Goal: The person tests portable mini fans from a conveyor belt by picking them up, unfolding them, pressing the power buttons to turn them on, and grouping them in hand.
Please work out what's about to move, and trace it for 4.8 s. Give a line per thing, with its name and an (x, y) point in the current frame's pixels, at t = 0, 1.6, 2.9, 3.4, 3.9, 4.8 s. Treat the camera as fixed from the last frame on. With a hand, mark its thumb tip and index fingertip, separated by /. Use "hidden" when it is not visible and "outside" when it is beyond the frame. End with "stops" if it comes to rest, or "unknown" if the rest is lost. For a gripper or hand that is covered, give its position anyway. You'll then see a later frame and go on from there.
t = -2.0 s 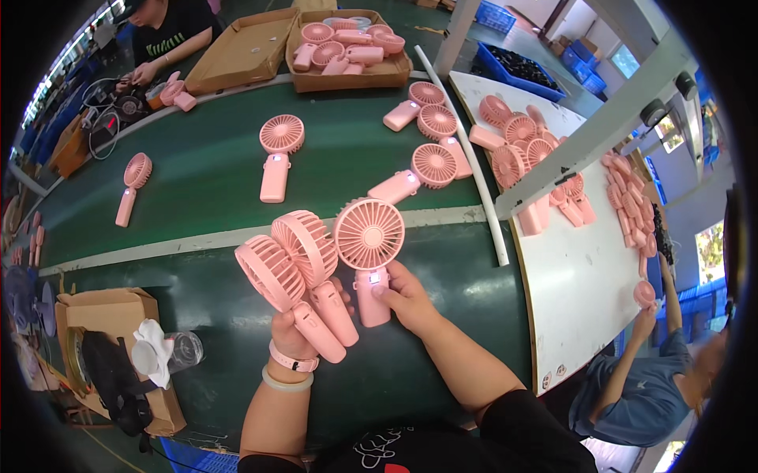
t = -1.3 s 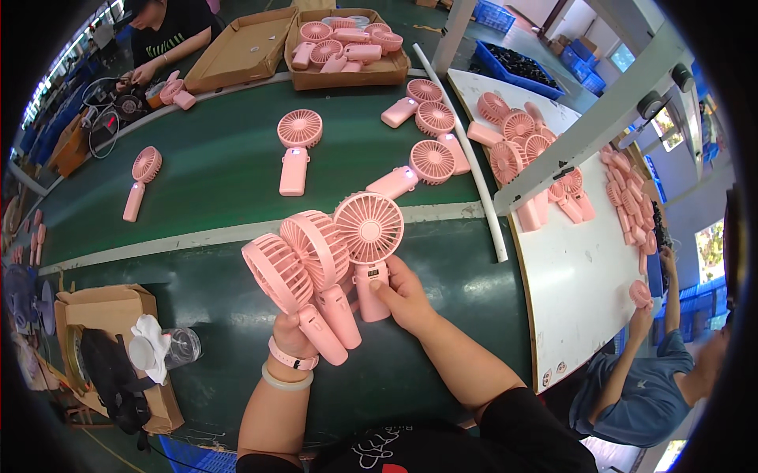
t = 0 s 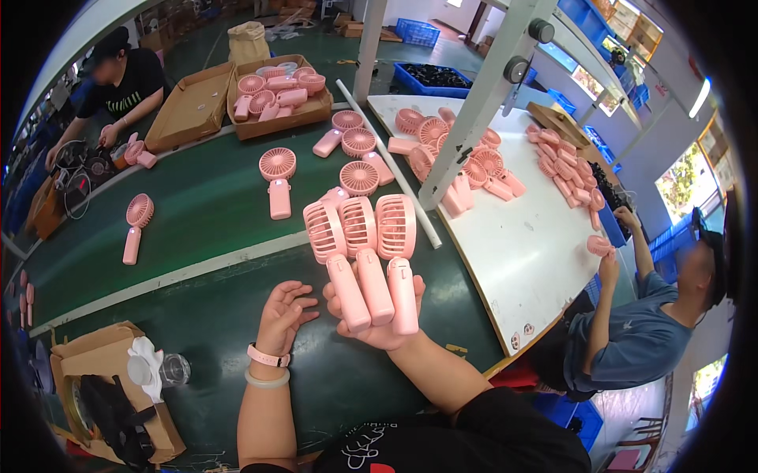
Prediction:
pair of pink mini fans: (349, 258) (509, 236) stops
pink mini fan: (399, 257) (517, 231) hidden hidden hidden hidden
pink mini fan: (278, 179) (267, 196) (302, 251) (303, 249) (301, 253) (277, 280)
left hand: (301, 305)/(299, 283) (299, 306)/(296, 294) (299, 304)/(282, 276) (287, 301)/(273, 283) (285, 298)/(274, 285) (277, 289)/(289, 280)
right hand: (426, 279)/(347, 261) (281, 211)/(281, 199) (308, 275)/(300, 255) (305, 278)/(298, 256) (306, 280)/(299, 256) (302, 292)/(291, 270)

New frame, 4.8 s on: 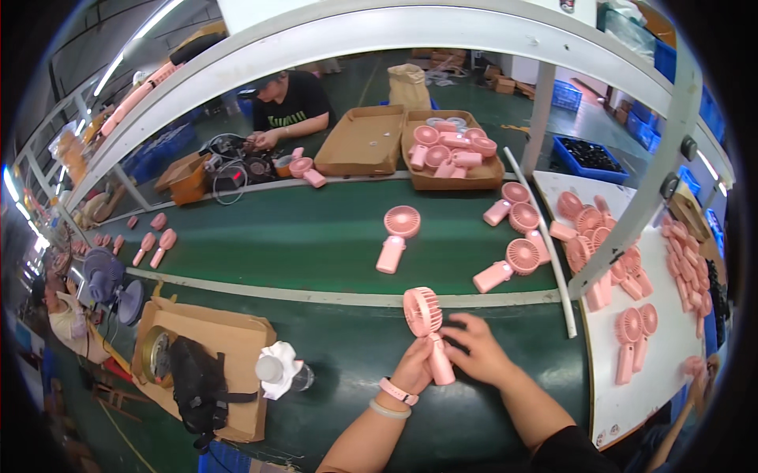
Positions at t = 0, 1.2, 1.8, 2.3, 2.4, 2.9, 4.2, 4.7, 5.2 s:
pink mini fan: (510, 264) (475, 299) (469, 313) (470, 308) (472, 309) (472, 312) (472, 313) (454, 323) (440, 328)
left hand: (427, 339)/(440, 334) (420, 337)/(437, 338) (423, 343)/(433, 345) (420, 343)/(431, 342) (421, 343)/(431, 342) (421, 343)/(433, 343) (421, 342)/(435, 340) (418, 340)/(442, 328) (406, 328)/(437, 327)
right hand: (450, 348)/(447, 327) (502, 317)/(477, 312) (499, 324)/(465, 331) (501, 320)/(464, 324) (503, 320)/(464, 324) (477, 337)/(465, 323) (471, 337)/(466, 322) (459, 351)/(457, 330) (469, 339)/(467, 328)

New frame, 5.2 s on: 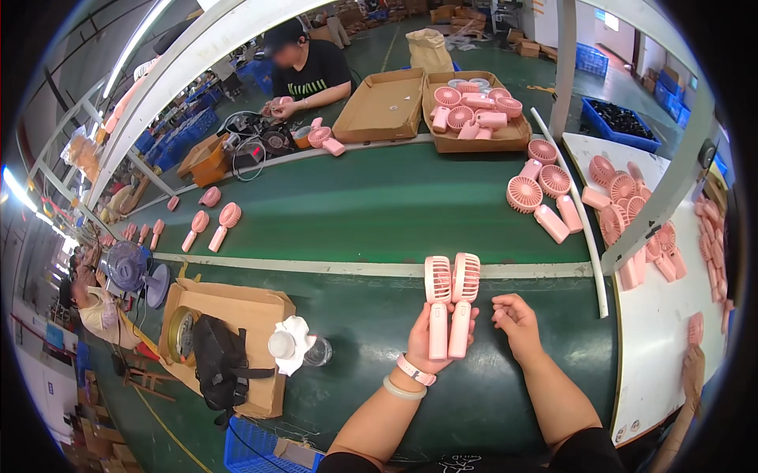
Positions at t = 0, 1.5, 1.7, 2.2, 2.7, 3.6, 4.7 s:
right hand: (494, 315)/(492, 302) (484, 327)/(485, 330) stops

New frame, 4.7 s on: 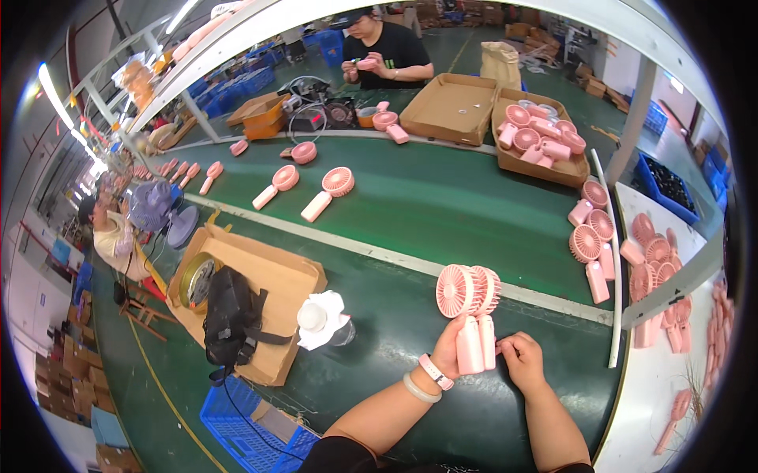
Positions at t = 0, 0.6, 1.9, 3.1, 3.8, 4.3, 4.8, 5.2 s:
pink mini fan: (461, 315) (450, 316) (472, 314) (475, 305) (473, 307) (464, 310) (457, 335) (448, 333)
pink mini fan: (484, 312) (474, 315) (494, 309) (495, 301) (494, 304) (485, 312) (478, 335) (474, 331)
pink mini fan: (589, 201) (589, 201) (559, 223) (538, 259) (542, 306) (550, 326) (534, 334) (534, 333)
pink mini fan: (590, 259) (587, 249) (592, 313) stops
left hand: (459, 313)/(485, 314) (445, 313)/(476, 321) (476, 315)/(495, 315) (480, 304)/(496, 303) (475, 305)/(492, 306) (465, 309)/(485, 316) (459, 336)/(483, 343) (443, 337)/(477, 338)
right hand: (504, 343)/(501, 348) (574, 266)/(588, 247) (569, 261)/(572, 257) (547, 281)/(556, 254) (560, 320)/(541, 314) (564, 337)/(535, 328) (551, 345)/(519, 341) (550, 350)/(515, 346)

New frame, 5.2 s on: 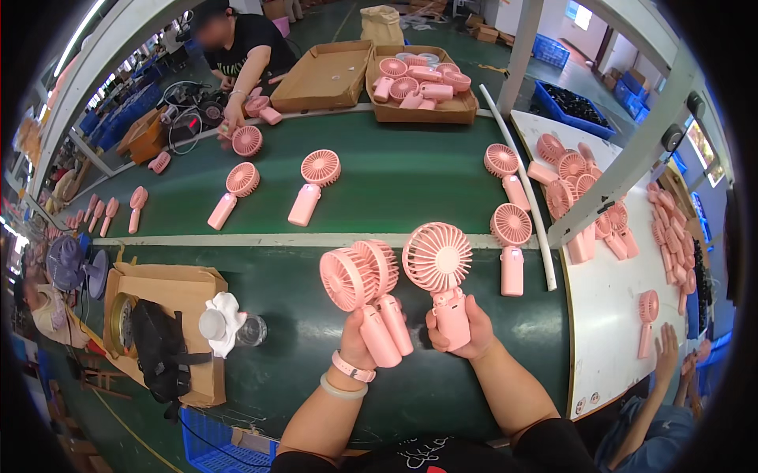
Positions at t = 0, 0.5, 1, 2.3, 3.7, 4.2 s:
left hand: (352, 307)/(390, 299) (355, 319)/(396, 302) (354, 325)/(394, 306) (357, 319)/(398, 303) (369, 323)/(395, 283) (370, 334)/(397, 282)
right hand: (474, 292)/(434, 297) (481, 291)/(438, 295) (477, 293)/(435, 301) (434, 308)/(437, 280) (437, 309)/(440, 281) (426, 312)/(430, 286)

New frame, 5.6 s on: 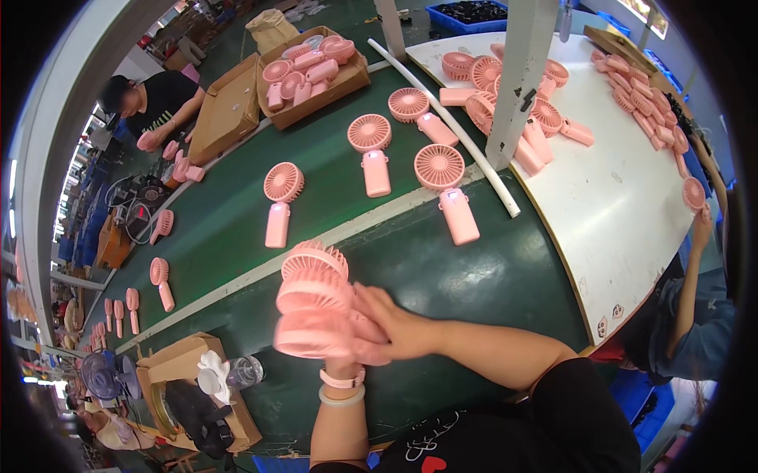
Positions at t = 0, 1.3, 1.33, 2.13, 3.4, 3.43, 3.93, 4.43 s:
pink mini fan: (326, 336) (352, 278) (351, 279) (583, 239) (581, 211) stops
pink mini fan: (328, 303) (368, 267) (366, 268) (594, 226) (593, 183) stops
pink mini fan: (328, 274) (397, 266) (395, 269) (606, 216) (616, 184) stops
pink mini fan: (447, 188) (447, 188) (447, 188) (447, 188) (354, 251) (355, 253) (370, 263) (368, 267)
left hand: (371, 355)/(367, 315) (402, 324)/(395, 309) (401, 323)/(400, 314) (416, 333)/(423, 330) (374, 316)/(363, 299) (374, 316)/(364, 299) (399, 323)/(368, 286) (397, 320)/(365, 285)
right hand: (369, 353)/(355, 288) (438, 268)/(376, 269) (437, 270)/(376, 268) (592, 265)/(610, 219) (394, 285)/(365, 269) (395, 282)/(366, 271) (379, 295)/(372, 272) (380, 296)/(374, 269)

